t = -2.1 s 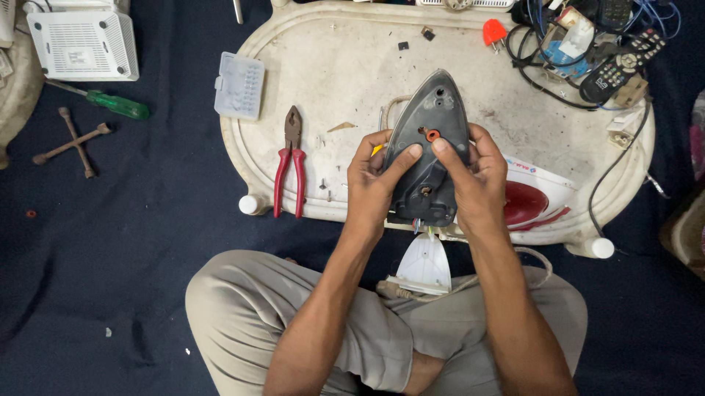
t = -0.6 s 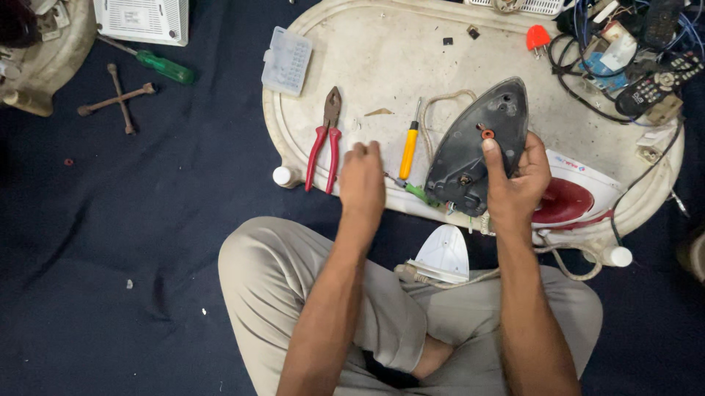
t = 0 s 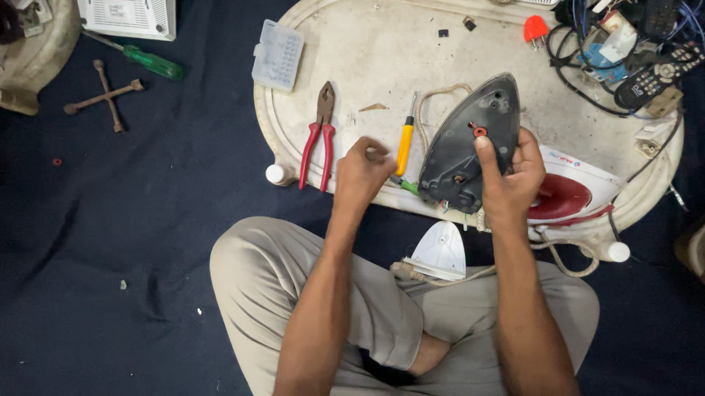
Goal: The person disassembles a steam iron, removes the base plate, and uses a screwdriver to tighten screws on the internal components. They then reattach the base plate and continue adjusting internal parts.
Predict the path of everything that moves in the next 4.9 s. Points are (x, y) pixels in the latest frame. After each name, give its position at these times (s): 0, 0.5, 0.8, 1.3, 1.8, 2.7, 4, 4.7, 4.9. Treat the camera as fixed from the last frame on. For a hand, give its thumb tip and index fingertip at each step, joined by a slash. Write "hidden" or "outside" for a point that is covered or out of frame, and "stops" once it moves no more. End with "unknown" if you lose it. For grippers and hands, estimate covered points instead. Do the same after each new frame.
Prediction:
dark grey iron base plate: (471, 145) (462, 146) (460, 148) (456, 151) (457, 153) (460, 151) (459, 148) stops
small metal screw: hidden (449, 138) (456, 138) (456, 125) (455, 115) (452, 110) stops
left hand: (390, 160)/(385, 152) (436, 141)/(446, 130) (447, 148)/(454, 130) (444, 135)/(445, 122) (445, 131)/(445, 116) (447, 121)/(441, 108) (448, 118)/(440, 115) stops
right hand: (481, 141)/(497, 128) (468, 147)/(485, 129) (464, 149)/(482, 130) (458, 153)/(474, 133) (456, 153)/(473, 133) (452, 153)/(473, 130) stops

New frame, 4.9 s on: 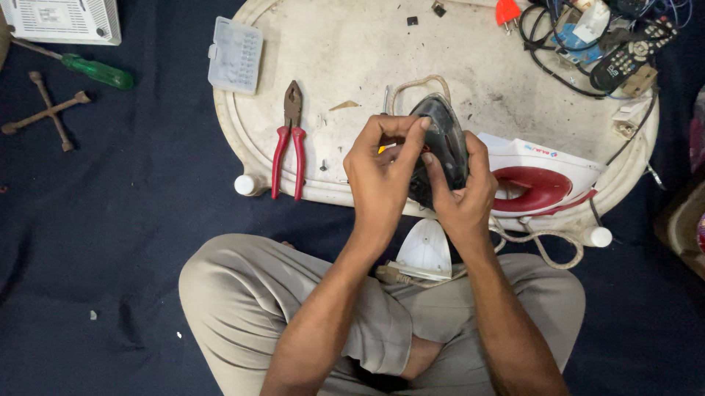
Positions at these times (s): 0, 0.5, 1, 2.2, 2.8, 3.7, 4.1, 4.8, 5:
small metal screw: (426, 118) (430, 121) (441, 127) (444, 129) (446, 128) (442, 123) stops
left hand: (422, 124)/(416, 125) (425, 129)/(418, 127) (438, 136)/(432, 124) (440, 135)/(434, 121) (443, 136)/(436, 125) (443, 134)/(427, 122) stops

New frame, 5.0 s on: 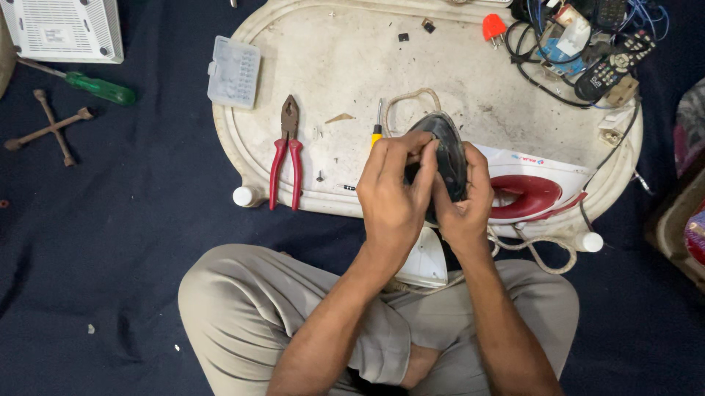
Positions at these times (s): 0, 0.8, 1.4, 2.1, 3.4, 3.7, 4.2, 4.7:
small metal screw: (435, 137) hidden hidden (449, 147) stops
left hand: (432, 148)/(423, 137) (439, 150)/(431, 138) (447, 165)/(437, 151) (446, 156)/(437, 147) (445, 154)/(436, 144) (446, 152)/(432, 142) (446, 156)/(439, 144) (446, 154)/(439, 145)

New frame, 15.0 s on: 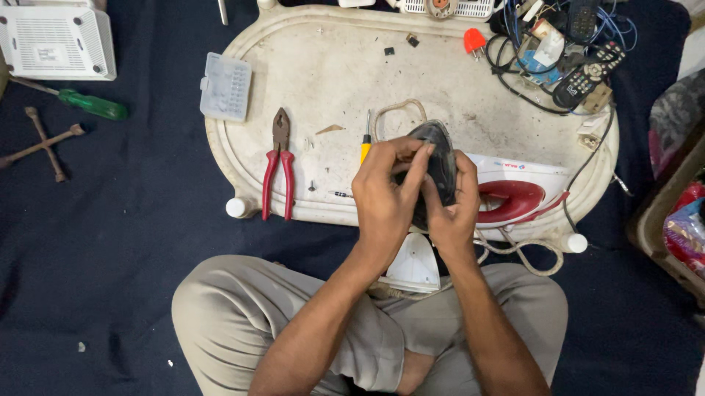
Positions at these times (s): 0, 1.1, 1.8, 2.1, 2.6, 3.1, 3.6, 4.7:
small metal screw: (427, 142) (427, 143) (428, 144) (427, 144) (427, 145) (426, 143) (429, 143) (461, 133)
left hand: (427, 151)/(419, 144) (424, 153)/(418, 144) (426, 150)/(419, 148) (425, 152)/(419, 145) (425, 155)/(418, 143) (424, 151)/(415, 144) (429, 154)/(418, 147) (386, 193)/(388, 179)
right hand: (425, 178)/(449, 151) (425, 177)/(449, 150) (424, 177)/(450, 151) (423, 178)/(447, 152) (424, 178)/(447, 151) (424, 178)/(448, 151) (425, 178)/(448, 152) (445, 168)/(477, 143)

